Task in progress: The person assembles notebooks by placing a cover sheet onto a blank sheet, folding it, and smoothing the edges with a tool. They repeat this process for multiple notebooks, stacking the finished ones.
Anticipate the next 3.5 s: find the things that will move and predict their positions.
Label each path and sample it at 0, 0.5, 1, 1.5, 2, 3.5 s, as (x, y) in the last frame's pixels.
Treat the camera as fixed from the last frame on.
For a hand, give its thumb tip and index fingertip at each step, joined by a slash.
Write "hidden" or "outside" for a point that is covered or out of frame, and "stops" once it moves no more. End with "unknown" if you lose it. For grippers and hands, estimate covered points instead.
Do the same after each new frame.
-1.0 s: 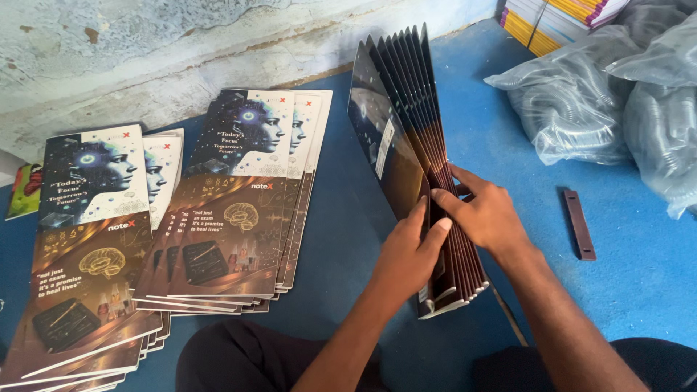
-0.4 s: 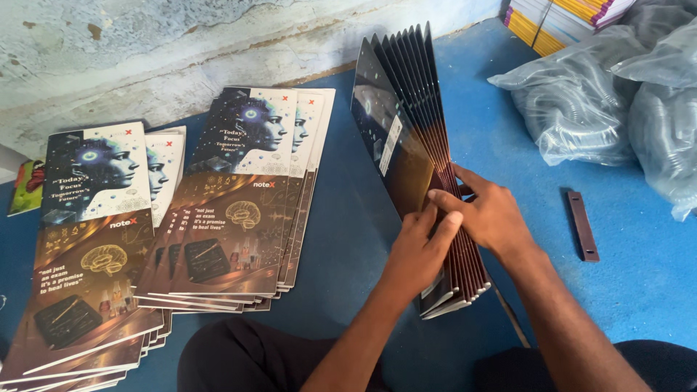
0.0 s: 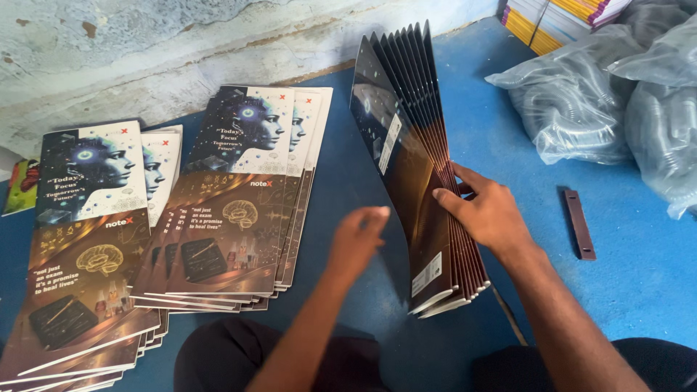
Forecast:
notebook with blue and brown printed cover: (235, 187) (235, 187) (235, 187) (241, 188) (267, 183) (382, 165)
left hand: (384, 211)/(382, 213) (250, 219)/(238, 208) (215, 246)/(176, 233) (223, 250)/(185, 246) (244, 240)/(218, 229) (427, 223)/(404, 195)

